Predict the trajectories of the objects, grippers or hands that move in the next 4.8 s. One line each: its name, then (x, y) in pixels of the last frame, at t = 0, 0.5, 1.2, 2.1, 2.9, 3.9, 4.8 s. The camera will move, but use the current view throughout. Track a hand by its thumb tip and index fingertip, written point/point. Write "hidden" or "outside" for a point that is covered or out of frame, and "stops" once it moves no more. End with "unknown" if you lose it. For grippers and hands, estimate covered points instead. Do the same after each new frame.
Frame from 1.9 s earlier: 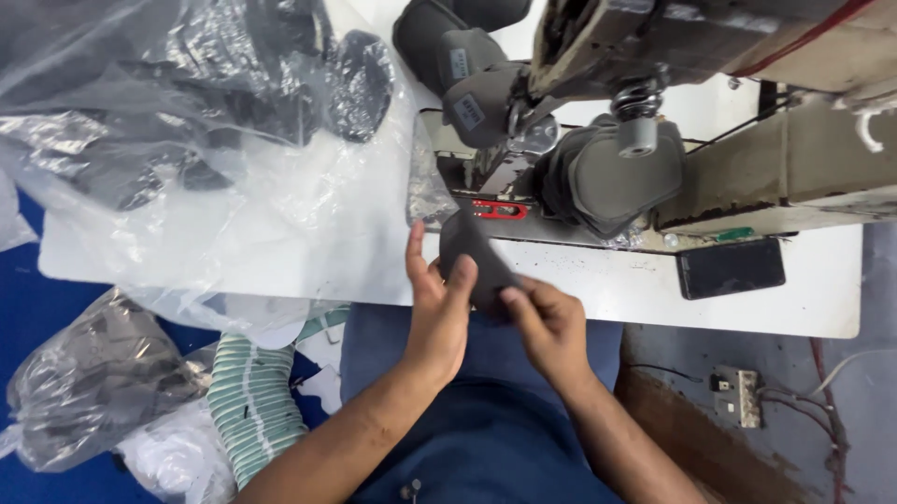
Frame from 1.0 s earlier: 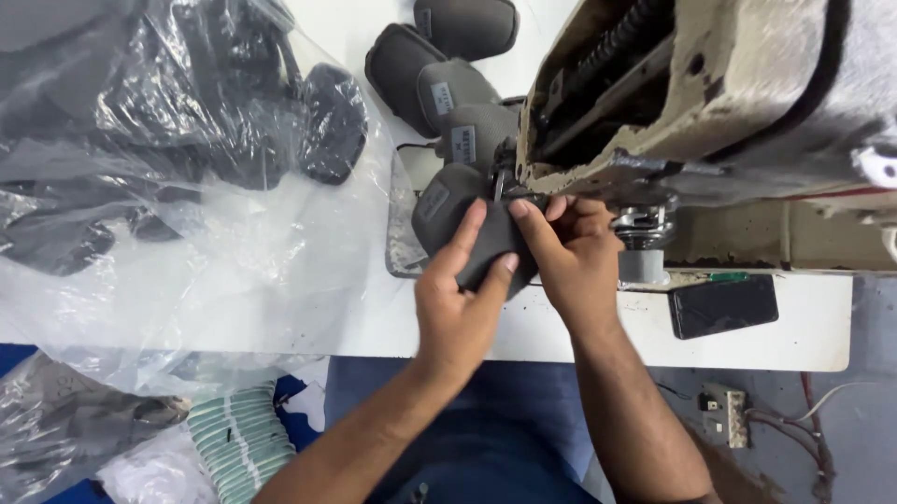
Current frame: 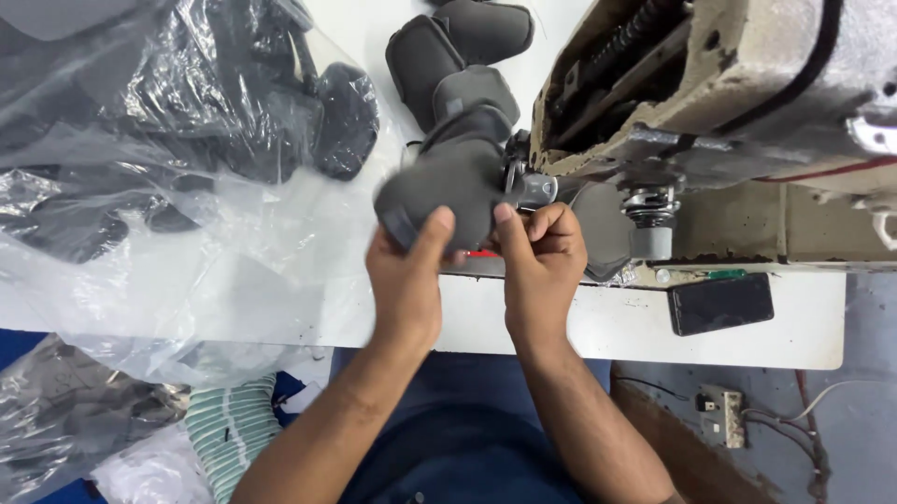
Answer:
gray padded shoe tongue: (442, 193) (469, 172) (466, 110) stops
gray padded shoe tongue: (343, 120) (343, 120) (343, 120) (343, 105) (443, 370) (444, 321) (489, 263)
left hand: (442, 216)/(422, 194) (491, 188)/(488, 191) (461, 186)/(439, 169) (370, 155)/(337, 127) (472, 377)/(437, 282) (429, 284)/(451, 253) (522, 297)/(514, 264)
right hand: (512, 213)/(535, 239) (801, 287)/(847, 287) (558, 308)/(570, 296) (544, 318)/(551, 316) (460, 402)/(461, 359) (471, 374)/(462, 350) (534, 253)/(528, 237)

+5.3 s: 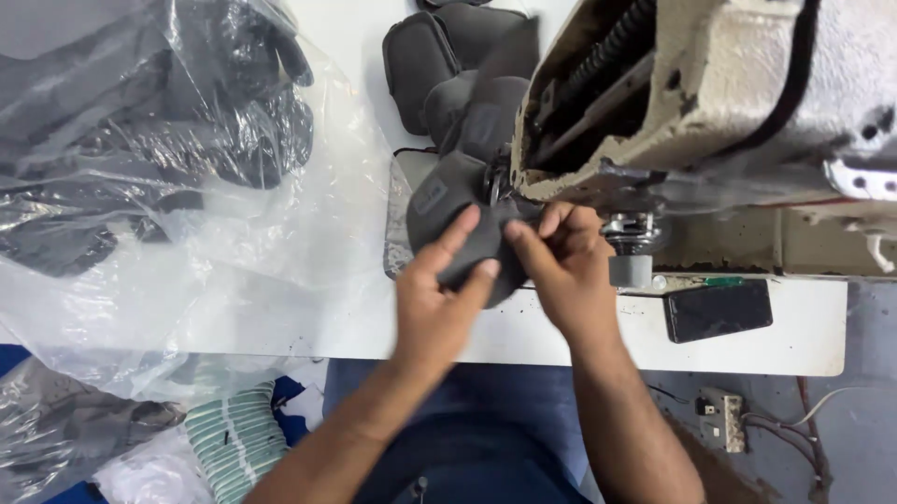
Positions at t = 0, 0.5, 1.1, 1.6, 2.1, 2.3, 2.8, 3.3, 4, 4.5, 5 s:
gray padded shoe tongue: (462, 224) (455, 157) (416, 188) (443, 204) (445, 195) (419, 160) (450, 175) stops
gray padded shoe tongue: hidden hidden hidden hidden hidden hidden hidden hidden (265, 293) (455, 392) (453, 401)
left hand: (489, 262)/(473, 205) (458, 209)/(480, 140) (412, 198)/(402, 183) (479, 225)/(492, 241) (464, 223)/(475, 238) (444, 173)/(444, 153) (273, 306)/(277, 316) (302, 176)/(285, 154) (285, 313)/(267, 306) (473, 486)/(450, 438) (408, 393)/(459, 322)
right hand: (513, 228)/(532, 235) (490, 220)/(517, 247) (488, 214)/(515, 244) (630, 265)/(652, 271) (873, 340)/(894, 316) (670, 331)/(670, 334) (519, 321)/(525, 323) (542, 326)/(548, 325) (508, 341)/(502, 341) (507, 395)/(480, 360) (444, 441)/(466, 390)

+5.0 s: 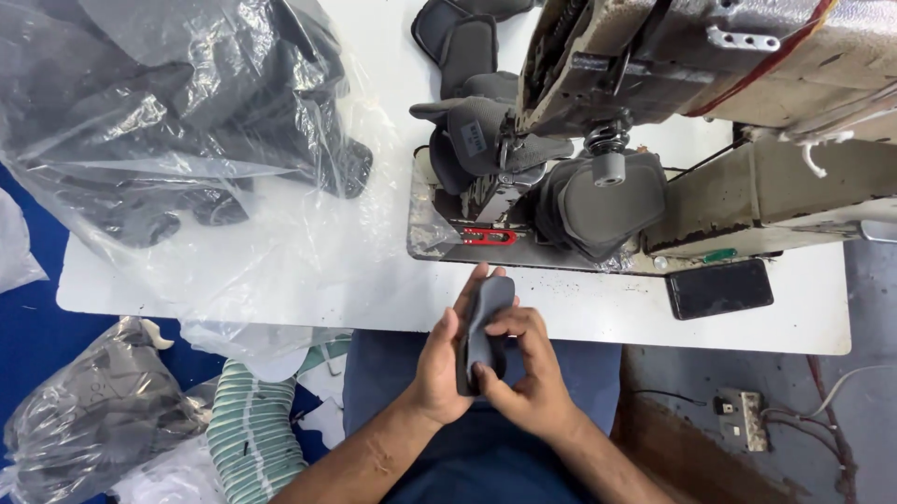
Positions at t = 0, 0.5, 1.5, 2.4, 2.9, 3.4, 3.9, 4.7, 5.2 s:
gray padded shoe tongue: (484, 333) (477, 334) (440, 292) (463, 195) (435, 193) (456, 188) (469, 142) (479, 191) (478, 155)
left hand: (447, 312)/(485, 268) (449, 276)/(488, 263) (444, 271)/(432, 237) (510, 243)/(483, 205) (500, 225)/(487, 184) (488, 231)/(478, 192) (475, 209)/(492, 150) (482, 239)/(477, 228) (486, 193)/(484, 197)
right hand: (475, 376)/(493, 327) (498, 363)/(473, 337) (469, 366)/(460, 326) (510, 205)/(514, 206) (520, 183)/(540, 200) (514, 214)/(537, 222) (496, 215)/(518, 231) (513, 222)/(537, 237) (781, 252)/(811, 256)

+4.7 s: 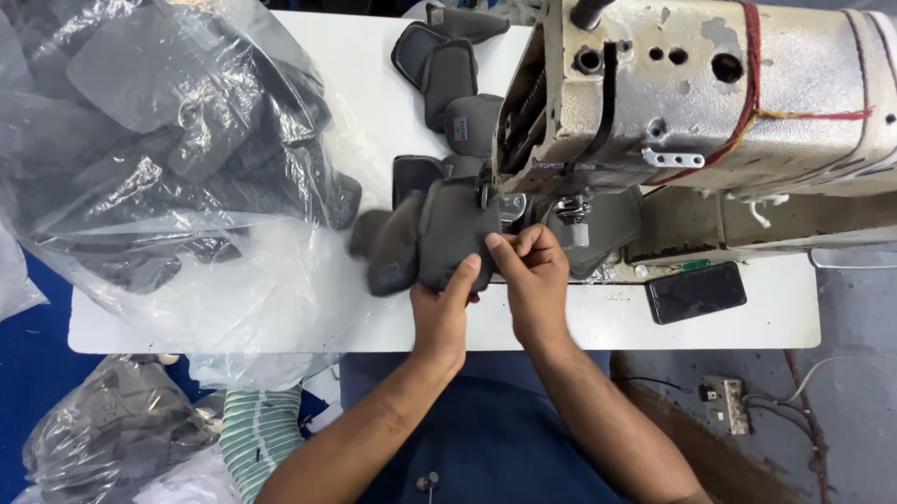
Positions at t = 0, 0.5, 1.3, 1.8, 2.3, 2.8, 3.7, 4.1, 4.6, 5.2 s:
gray padded shoe tongue: (457, 231) (452, 194) (468, 197) stops
gray padded shoe tongue: hidden hidden hidden (338, 211) (410, 387) (462, 309) (448, 294) (473, 293) (459, 301) (464, 303)
left hand: (469, 259)/(464, 245) (470, 212)/(469, 214) (321, 330)/(316, 344) (326, 259)/(318, 231) (420, 394)/(401, 354) (440, 280)/(482, 270) (436, 265)/(427, 262) (486, 324)/(486, 296) (479, 320)/(472, 294) (485, 324)/(479, 297)
right hand: (498, 239)/(522, 252) (760, 257)/(790, 258) (554, 359)/(554, 351) (443, 382)/(438, 378) (459, 398)/(449, 358) (482, 360)/(464, 312) (480, 332)/(472, 307) (514, 308)/(509, 307) (528, 292)/(519, 303) (522, 305)/(518, 295)

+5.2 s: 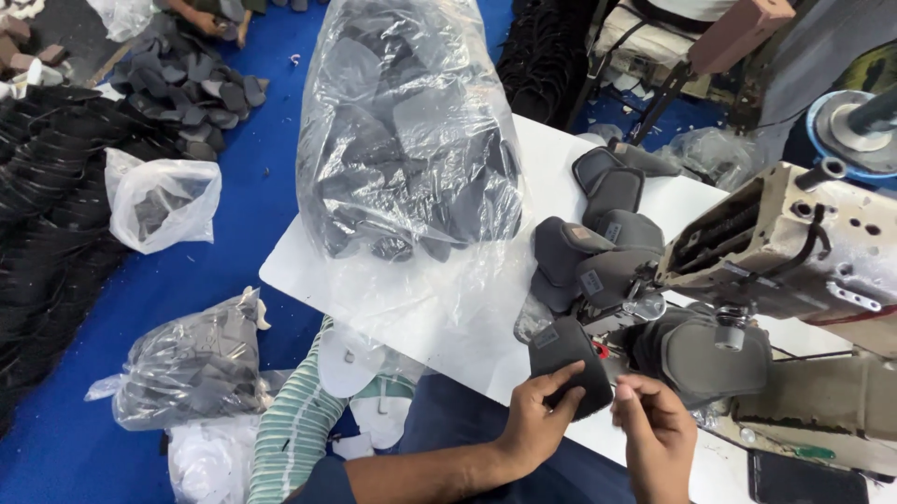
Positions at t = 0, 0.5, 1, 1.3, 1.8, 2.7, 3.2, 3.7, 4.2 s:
gray padded shoe tongue: (569, 365) (572, 368) (575, 368) (588, 362) (606, 343) (595, 273) (584, 309) (595, 285) (588, 272)
left hand: (582, 393)/(584, 366) (584, 396)/(585, 371) (586, 396)/(590, 370) (598, 395)/(601, 367) (621, 374)/(609, 335) (594, 309)/(594, 269) (584, 330)/(579, 319) (598, 301)/(606, 320) (594, 284)/(586, 313)
right hand: (624, 390)/(622, 380) (684, 468)/(643, 442) (751, 488)/(702, 399) (634, 375)/(630, 361) (627, 336)/(627, 333) (605, 322)/(625, 343) (617, 322)/(632, 343) outside (872, 486)/(875, 479)

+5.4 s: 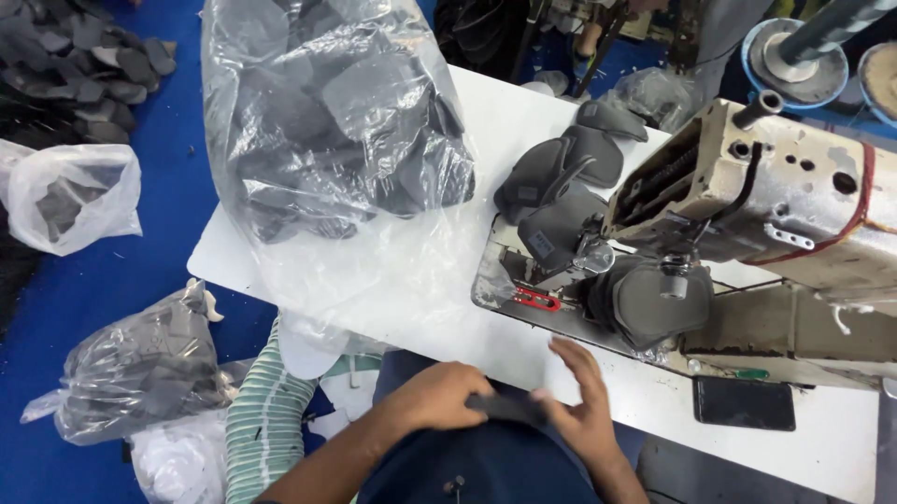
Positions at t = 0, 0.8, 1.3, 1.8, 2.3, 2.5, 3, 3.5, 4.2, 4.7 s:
gray padded shoe tongue: (507, 407) (545, 339) (539, 329) (547, 318) (551, 300) (549, 288) (551, 237) (542, 227) (552, 242) (553, 228)
left hand: (484, 387)/(482, 367) (537, 294)/(557, 287) (530, 279)/(551, 272) (558, 336)/(521, 289) (579, 332)/(569, 294) (582, 316)/(565, 274) (555, 258)/(571, 216) (553, 249)/(536, 212) (560, 260)/(554, 255) (567, 241)/(556, 230)
right hand: (535, 380)/(549, 354) (539, 396)/(544, 336) (558, 376)/(536, 349) (579, 342)/(566, 333) (585, 290)/(583, 284) (580, 272)/(581, 276) (572, 276)/(591, 289) (572, 264)/(591, 280) (728, 320)/(741, 332) (814, 369)/(852, 371)

